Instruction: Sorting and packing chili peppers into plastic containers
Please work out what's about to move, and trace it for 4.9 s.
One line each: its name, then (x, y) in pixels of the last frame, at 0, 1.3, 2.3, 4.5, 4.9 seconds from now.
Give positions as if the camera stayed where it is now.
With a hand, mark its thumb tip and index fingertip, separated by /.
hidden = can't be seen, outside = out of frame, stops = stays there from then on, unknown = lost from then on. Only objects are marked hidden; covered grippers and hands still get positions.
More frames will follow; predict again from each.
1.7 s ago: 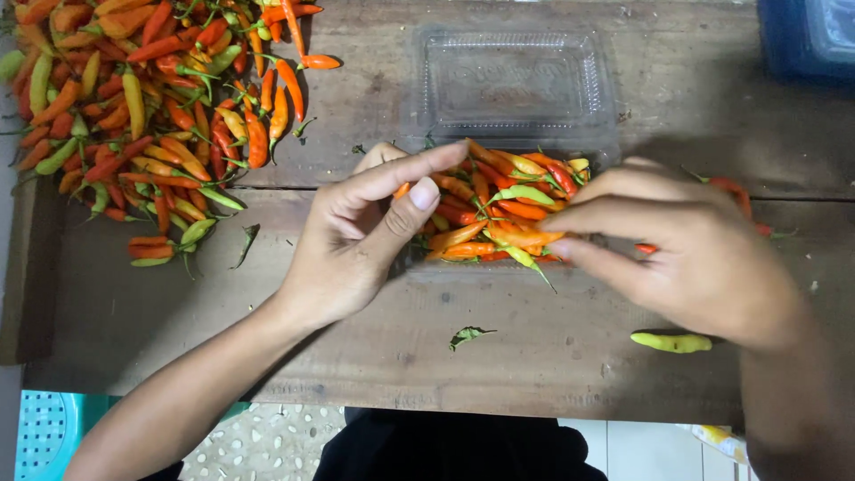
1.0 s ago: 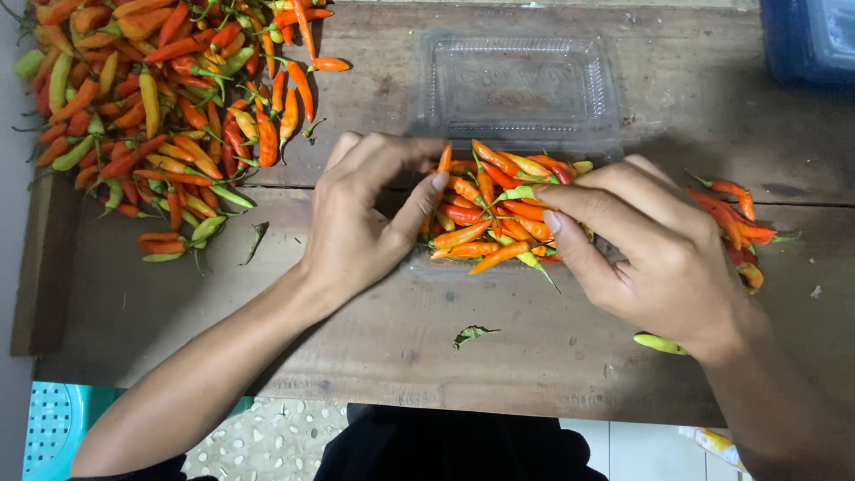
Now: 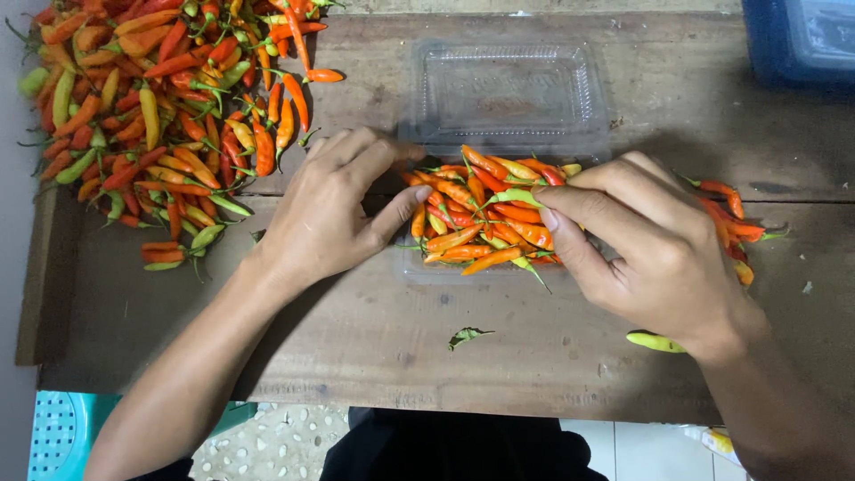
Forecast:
clear clamshell container filled with chilies: (497, 207) (484, 200) (470, 200) outside outside
left hand: (423, 193)/(420, 157) (402, 165)/(405, 166) (381, 162)/(396, 140) unknown
right hand: (552, 209)/(540, 201) (581, 171)/(578, 168) (561, 167)/(566, 145) outside outside

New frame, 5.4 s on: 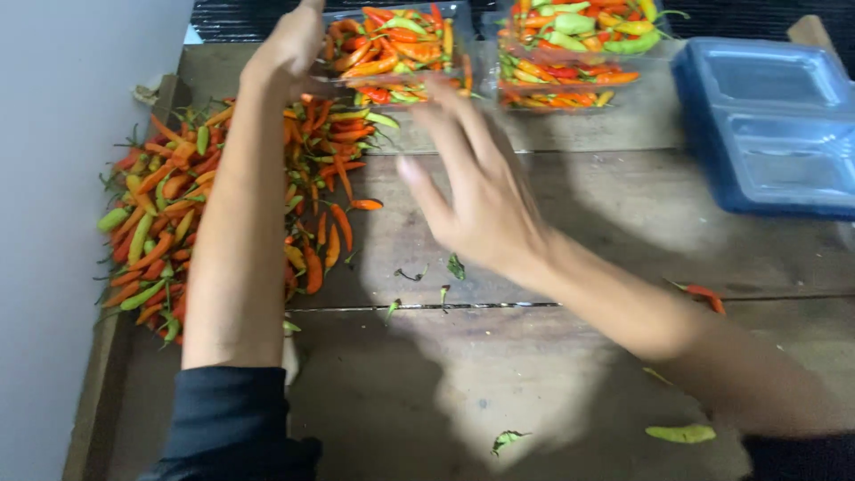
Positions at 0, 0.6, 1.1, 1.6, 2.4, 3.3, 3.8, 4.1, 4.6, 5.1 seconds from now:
clear clamshell container filled with chilies: (390, 43) (482, 56) (482, 56) (482, 56) (482, 56) (482, 56) hidden hidden hidden hidden
clear plastic clamshell container: hidden (843, 141) (822, 134) (827, 142) (852, 143) (534, 271) (515, 278) (531, 279) (529, 263) (519, 301)
small pile of red and green chilies: (695, 305) (695, 305) (695, 305) (695, 305) (695, 305) (695, 305) (695, 305) (683, 324) (747, 310) (752, 315)
left hand: outside/(326, 5) (759, 197)/(760, 159) (781, 206)/(776, 197) (781, 217)/(759, 200) outside/(840, 143) (488, 376)/(467, 359) (440, 279)/(415, 232) (429, 287)/(414, 235) (448, 286)/(413, 238) (430, 313)/(418, 247)
right hand: (407, 161)/(415, 112) outside outside outside outside (639, 287)/(617, 261) (624, 419)/(616, 326) (625, 381)/(616, 330) (686, 298)/(682, 274) (676, 343)/(691, 294)

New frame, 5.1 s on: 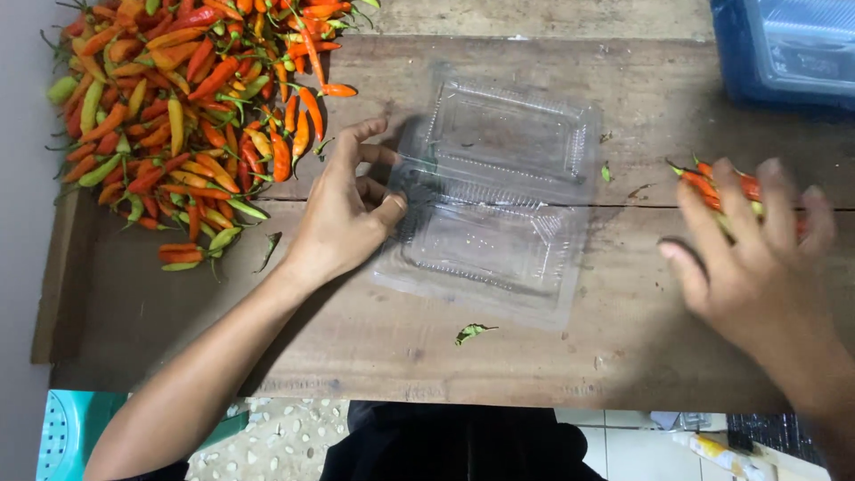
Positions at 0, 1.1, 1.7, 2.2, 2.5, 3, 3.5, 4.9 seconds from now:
clear plastic clamshell container: (492, 194) (457, 205) (471, 211) (479, 211) (470, 202) (472, 216) (496, 209) (496, 209)
long straight red-orange chili: (313, 56) (313, 56) (313, 56) (351, 69) (378, 78) (434, 96) (516, 176) (458, 245)
curved red-orange chili: (313, 111) (313, 111) (313, 111) (334, 131) (350, 146) (381, 175) (413, 202) (426, 213)
small orange chili: (339, 91) (339, 91) (339, 91) (339, 91) (351, 92) (390, 113) (451, 147) (437, 173)
left hand: (396, 202)/(385, 129) (446, 323)/(476, 257) (381, 169)/(386, 167) (354, 109)/(348, 47) (352, 98)/(339, 89) (412, 122)/(422, 117) (440, 149)/(456, 166) (430, 178)/(424, 204)
right hand: (658, 249)/(682, 195) (462, 252)/(434, 240) (533, 204)/(588, 234) (556, 181)/(585, 147) (565, 193)/(553, 151) (548, 174)/(554, 126) (538, 187)/(539, 170) (476, 248)/(475, 226)

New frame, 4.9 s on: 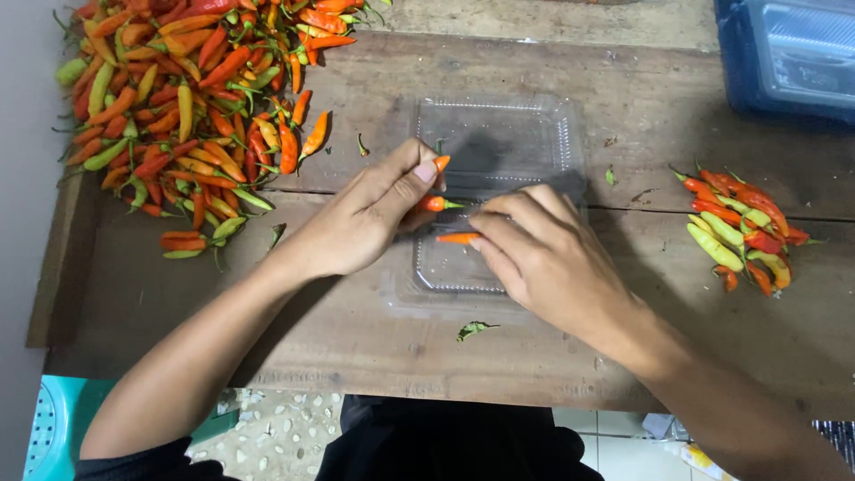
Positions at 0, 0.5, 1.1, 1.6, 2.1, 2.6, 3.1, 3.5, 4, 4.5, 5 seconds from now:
long straight red-orange chili: (458, 238) (467, 244) (480, 252) stops
curved red-orange chili: (427, 204) (458, 235) (544, 157) (551, 150) (494, 205) (474, 226) stops
small orange chili: (440, 164) (465, 184) (449, 164) (441, 190) (452, 237) (442, 231) stops
thin orange chili with green stem: (301, 107) (301, 107) (301, 107) (301, 107) (301, 107) (301, 107) (326, 105) (340, 103) (312, 87) (425, 109) (523, 188)
wrinkled yellow-orange chili: (315, 134) (315, 134) (315, 134) (315, 134) (315, 134) (315, 134) hidden hidden hidden (384, 112) (444, 182)
plump red-orange chili: (289, 150) (289, 150) (289, 150) (289, 150) (289, 150) (289, 150) hidden hidden hidden (335, 168) (397, 221)
left hand: (432, 169)/(425, 195) (453, 192)/(465, 210) (443, 182)/(466, 147) (459, 207)/(443, 190) (451, 248)/(448, 234) (271, 53)/(293, 99) (307, 132)/(297, 95) (330, 147)/(336, 100) (313, 123)/(313, 98) (365, 128)/(396, 99) (434, 178)/(468, 176)
right hand: (475, 241)/(475, 219) (477, 244)/(476, 224) (565, 162)/(535, 160) (551, 171)/(525, 186) (498, 213)/(507, 205) (498, 211)/(509, 216) (489, 224)/(513, 233) (494, 220)/(515, 230) (495, 225)/(517, 240) (494, 229)/(503, 218) (525, 201)/(526, 187)

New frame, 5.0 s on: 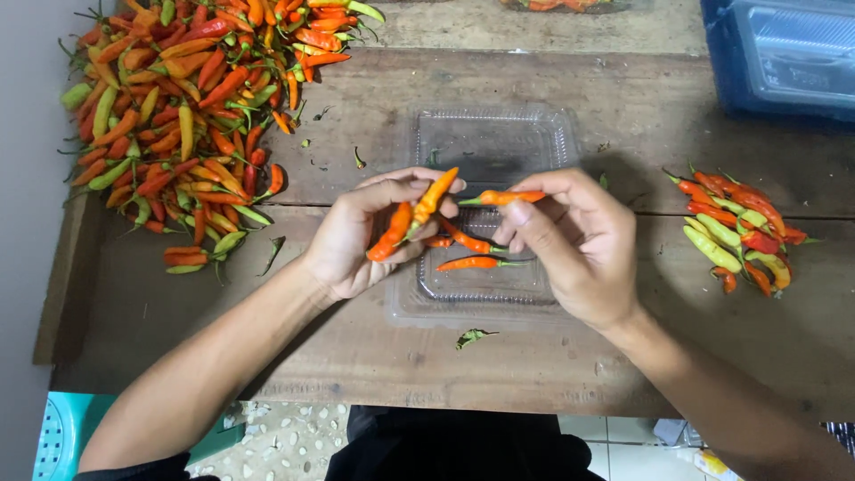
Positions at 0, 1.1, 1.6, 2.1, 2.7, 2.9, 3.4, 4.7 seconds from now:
thin orange chili with green stem: (512, 198) (488, 223) (485, 213) (486, 222) (486, 238) stops
wrinkled yellow-orange chili: (436, 194) (399, 216) (405, 217) (473, 211) (482, 207) (486, 200) hidden (478, 230)
plump red-orange chili: (390, 232) (381, 230) (383, 252) (399, 246) (389, 224) (375, 234) (448, 230) (516, 178)
short yellow chili: hidden hidden hidden (414, 222) (405, 214) (388, 203) (427, 207) (446, 191)
left hand: (425, 190)/(458, 187) (456, 216)/(450, 225) (411, 180)/(439, 210) (458, 223)/(474, 195) (445, 205)/(459, 192) (377, 149)/(421, 156) (412, 228)/(458, 169) (425, 182)/(452, 166)
right hand: (513, 210)/(514, 196) (484, 236)/(490, 218) (499, 216)/(490, 203) (549, 198)/(509, 211) (499, 225)/(505, 208) (496, 215)/(505, 201) (465, 265)/(460, 219) (542, 192)/(541, 183)

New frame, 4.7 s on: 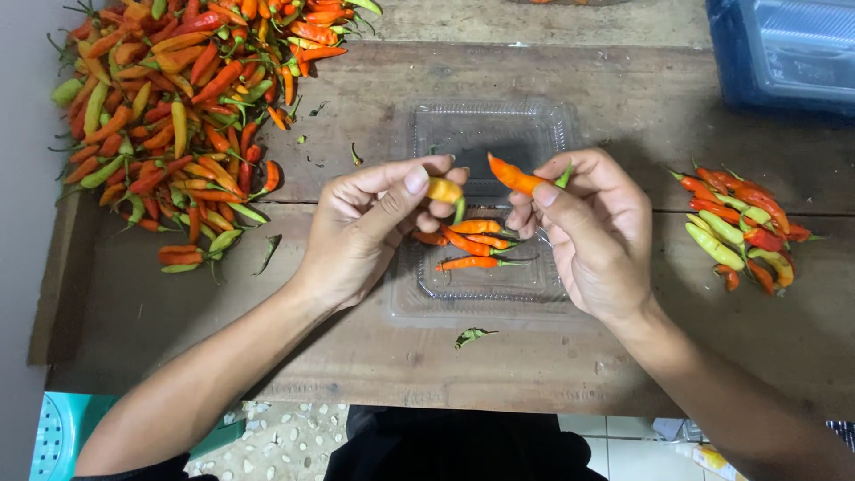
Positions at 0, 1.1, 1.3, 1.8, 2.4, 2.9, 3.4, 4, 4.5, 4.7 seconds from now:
plump red-orange chili: (516, 176) (503, 169) (477, 223) (468, 223) (482, 225) (455, 236) stops
short yellow chili: (444, 191) (447, 258) stops
handful of red and orange chilies: hidden hidden hidden hidden hidden (254, 170) (256, 171) (254, 155) (293, 169) (339, 190)
left hand: (422, 181)/(450, 164) (469, 244)/(450, 221) (463, 231)/(478, 204) (456, 229)/(445, 223) (293, 136)/(267, 146) (250, 167)/(228, 162) (276, 189)/(241, 169) (273, 171)/(243, 162) (310, 178)/(292, 193) (336, 181)/(328, 214)
right hand: (542, 191)/(541, 181) (532, 194)/(522, 184) (507, 221)/(497, 221) (485, 231)/(479, 209) (494, 235)/(490, 221) (486, 235)/(482, 230) (487, 236)/(481, 230) (487, 241)/(482, 233) stops

